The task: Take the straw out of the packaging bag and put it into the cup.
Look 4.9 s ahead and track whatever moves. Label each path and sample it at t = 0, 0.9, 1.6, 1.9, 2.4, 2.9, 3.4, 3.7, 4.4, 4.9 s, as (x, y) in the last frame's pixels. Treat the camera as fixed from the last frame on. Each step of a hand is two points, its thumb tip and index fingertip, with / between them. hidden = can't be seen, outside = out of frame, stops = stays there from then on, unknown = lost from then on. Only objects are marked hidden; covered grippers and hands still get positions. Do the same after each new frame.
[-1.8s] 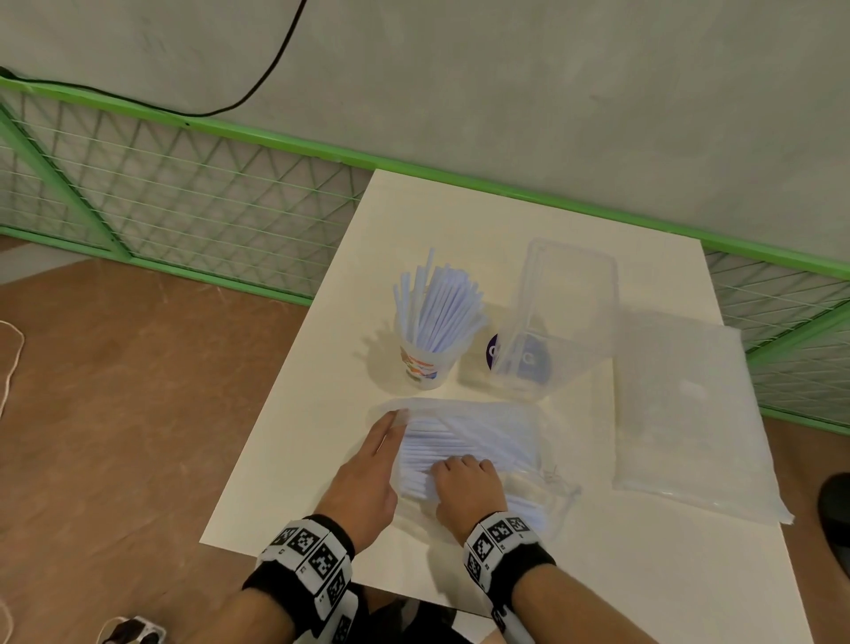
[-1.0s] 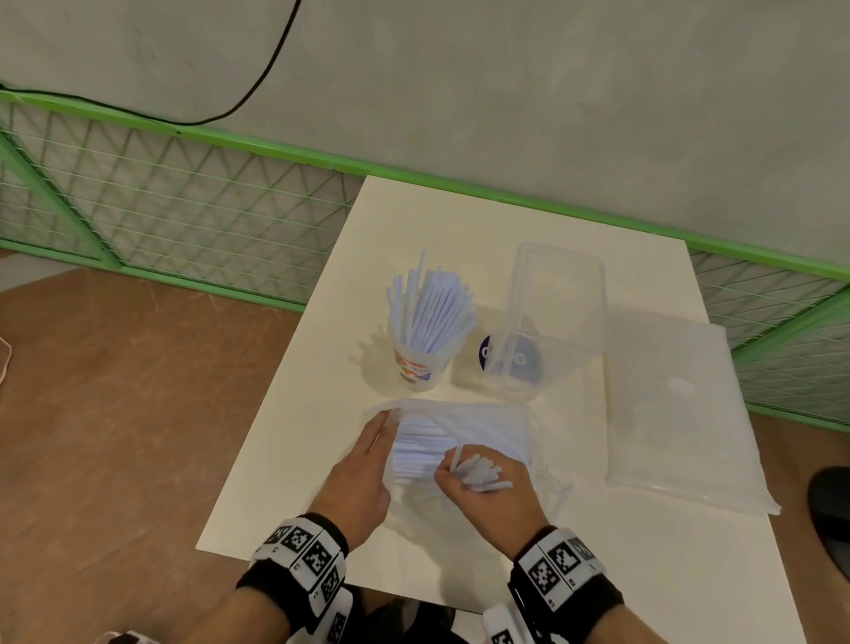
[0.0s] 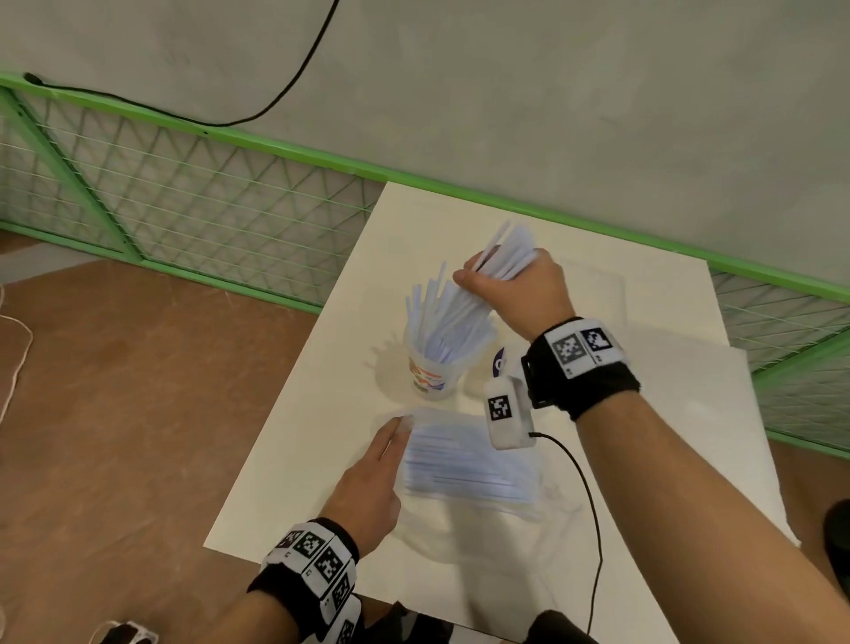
right hand: (460, 271)/(470, 269) (413, 313)/(438, 250) (413, 309)/(412, 287) (413, 303)/(418, 279) (426, 294)/(426, 293) (433, 287)/(438, 290) (435, 293)/(435, 278) (444, 462)/(427, 462) (466, 543)/(457, 518) (460, 541)/(446, 513)

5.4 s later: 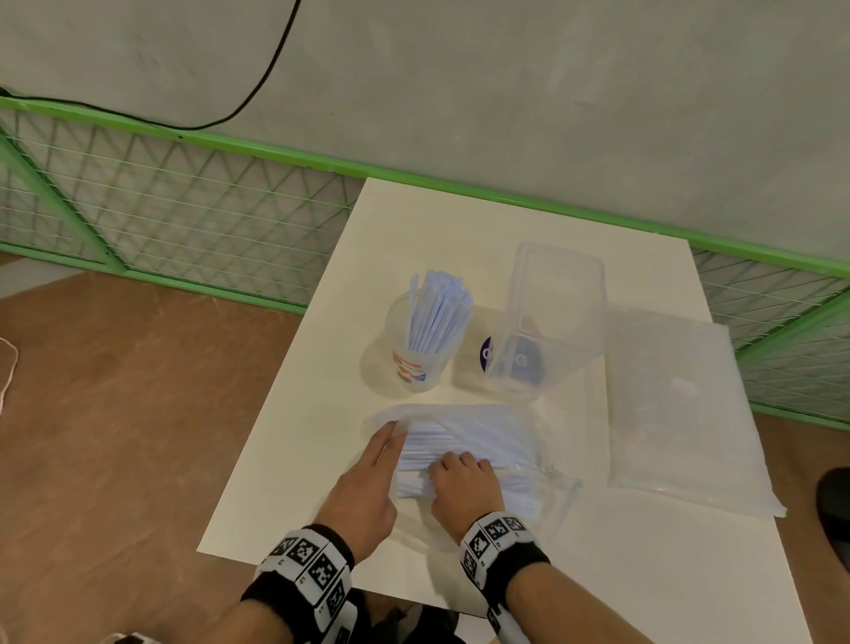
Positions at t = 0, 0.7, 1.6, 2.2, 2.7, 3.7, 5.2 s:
bunch of pale blue wrapped straws: (467, 497) (464, 479) (478, 254) hidden hidden hidden hidden
bunch of pale blue wrapped straws: hidden hidden hidden hidden hidden (476, 499) (472, 467)
right hand: (450, 504)/(440, 486) (436, 475)/(441, 480) (458, 240)/(463, 254) (402, 323)/(414, 282) (453, 492)/(431, 467) (458, 490)/(450, 474) (445, 466)/(469, 483)

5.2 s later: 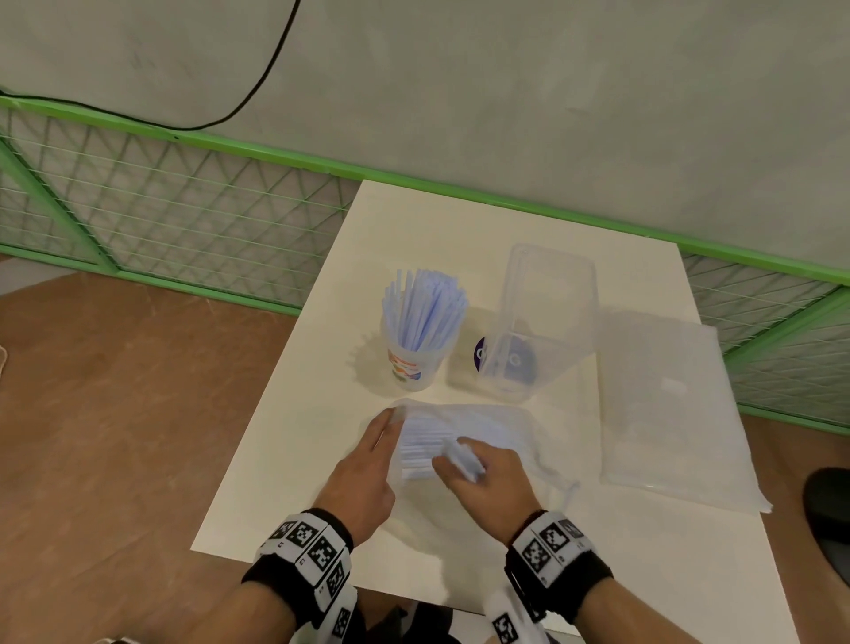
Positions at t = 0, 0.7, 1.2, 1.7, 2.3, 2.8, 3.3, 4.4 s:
bunch of pale blue wrapped straws: (466, 463) (472, 467) (498, 348) (473, 251) (467, 242) (420, 292) hidden hidden
right hand: (440, 462)/(463, 479) (453, 465)/(452, 468) (486, 319)/(490, 328) (473, 214)/(477, 220) (457, 210)/(462, 215) (409, 270)/(420, 262) (410, 333)/(416, 294) (416, 322)/(393, 314)

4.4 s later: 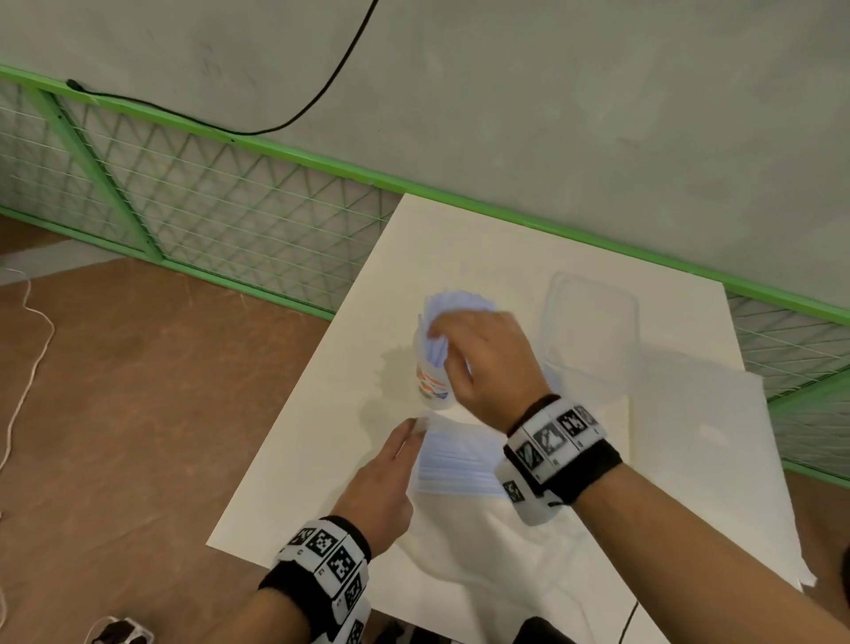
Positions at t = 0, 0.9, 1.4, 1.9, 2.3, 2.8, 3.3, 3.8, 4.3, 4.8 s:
bunch of pale blue wrapped straws: hidden hidden (487, 505) (487, 505) (494, 520) (508, 495) (500, 489) (499, 303) (510, 286) hidden
left hand: (396, 492)/(424, 420) (406, 500)/(444, 427) (405, 497)/(440, 426) (405, 493)/(440, 425) (405, 495)/(437, 425) (402, 489)/(436, 421) (407, 485)/(439, 416) (395, 480)/(424, 413) stops
right hand: (454, 345)/(431, 334) (463, 538)/(457, 501) (473, 495)/(460, 480) (468, 495)/(456, 475) (454, 506)/(457, 486) (472, 483)/(471, 495) (479, 491)/(502, 513) (488, 288)/(487, 294) (496, 269)/(497, 275) (454, 300)/(480, 253)

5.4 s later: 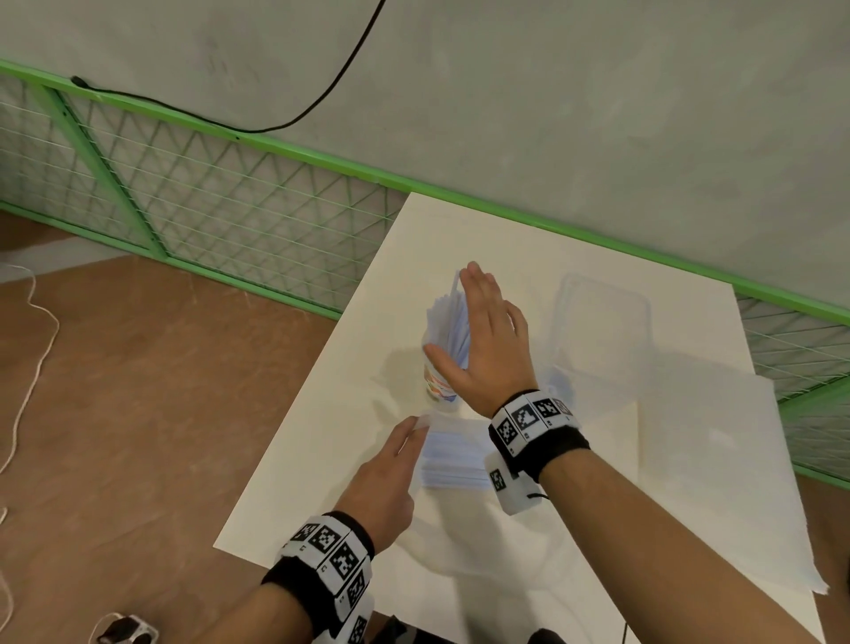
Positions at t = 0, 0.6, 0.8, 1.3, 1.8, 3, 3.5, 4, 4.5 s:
bunch of pale blue wrapped straws: hidden hidden hidden hidden hidden (497, 507) (497, 514) (488, 491) (516, 486)
left hand: (395, 485)/(425, 417) (395, 483)/(427, 416) (395, 481)/(426, 415) (391, 484)/(422, 412) (390, 485)/(422, 413) (416, 492)/(456, 432) (415, 495)/(451, 432) (405, 488)/(447, 419) (413, 483)/(449, 413)
right hand: (431, 341)/(466, 275) (432, 312)/(455, 263) (434, 318)/(429, 292) (432, 311)/(433, 297) (462, 312)/(441, 297) (486, 511)/(476, 498) (479, 504)/(469, 485) (461, 484)/(475, 494) (496, 478)/(518, 506)

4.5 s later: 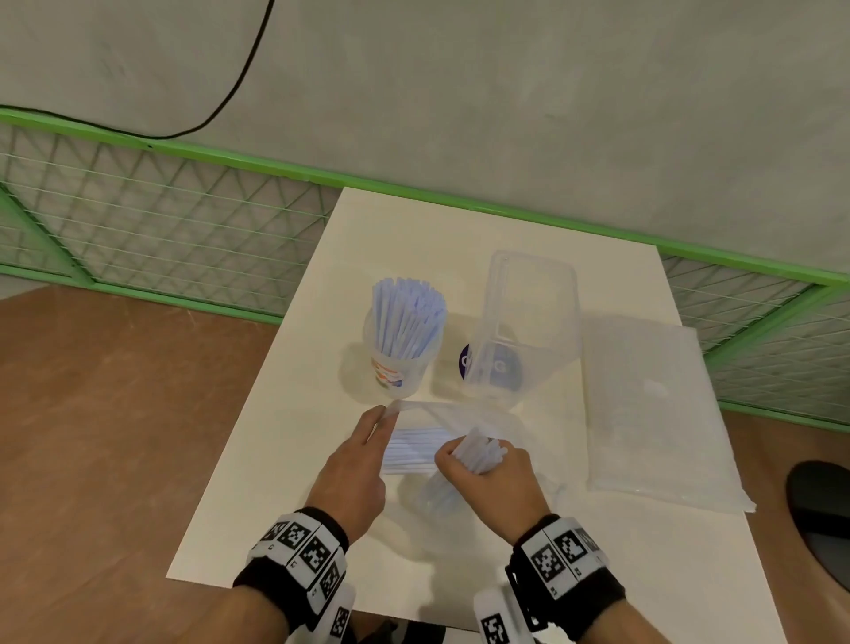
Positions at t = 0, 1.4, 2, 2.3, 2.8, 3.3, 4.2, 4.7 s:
bunch of pale blue wrapped straws: hidden hidden hidden hidden hidden (462, 482) (462, 478) (474, 460)
left hand: (367, 475)/(396, 401) (365, 478)/(392, 407) (358, 479)/(385, 410) (376, 482)/(410, 403) (389, 487)/(427, 405) (383, 489)/(422, 407) (381, 487)/(418, 405) (375, 480)/(413, 400)
right hand: (446, 457)/(469, 480) (383, 342)/(398, 290) (383, 342)/(362, 320) (434, 494)/(415, 479) (454, 512)/(441, 480) (452, 474)/(439, 463) (434, 483)/(435, 466) (444, 455)/(469, 476)

